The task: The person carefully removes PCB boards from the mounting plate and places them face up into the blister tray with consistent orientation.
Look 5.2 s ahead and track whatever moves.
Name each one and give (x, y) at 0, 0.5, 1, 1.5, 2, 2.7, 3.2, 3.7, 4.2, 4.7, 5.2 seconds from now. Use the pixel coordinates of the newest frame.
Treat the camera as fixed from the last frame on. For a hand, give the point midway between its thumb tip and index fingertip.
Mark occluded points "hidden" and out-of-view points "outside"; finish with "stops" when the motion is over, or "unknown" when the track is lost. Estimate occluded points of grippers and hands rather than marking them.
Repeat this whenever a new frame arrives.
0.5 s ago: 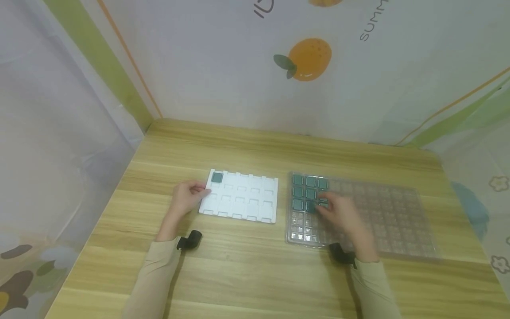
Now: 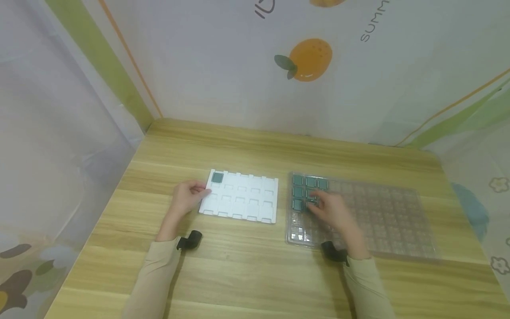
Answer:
right hand: (305, 201) (300, 202) (288, 200) (275, 199) (266, 198) (254, 197) (247, 193) (242, 189) (235, 186) (228, 182) (220, 179)

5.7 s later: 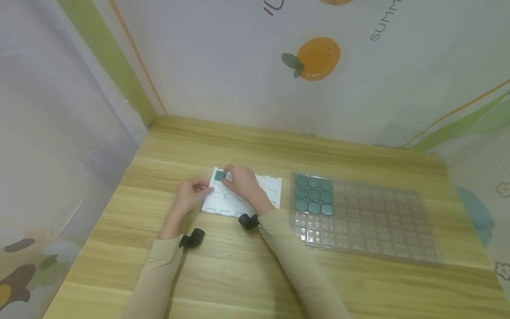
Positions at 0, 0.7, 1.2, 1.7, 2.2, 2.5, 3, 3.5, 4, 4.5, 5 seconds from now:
small square green PCB board: (220, 175) (220, 175) (221, 175) (222, 174) (225, 175) (228, 177) (234, 180) (239, 184) (244, 186) (255, 187) (267, 190)
right hand: (220, 176) (217, 176) (218, 177) (219, 175) (222, 176) (225, 178) (232, 182) (236, 185) (242, 187) (253, 188) (264, 192)

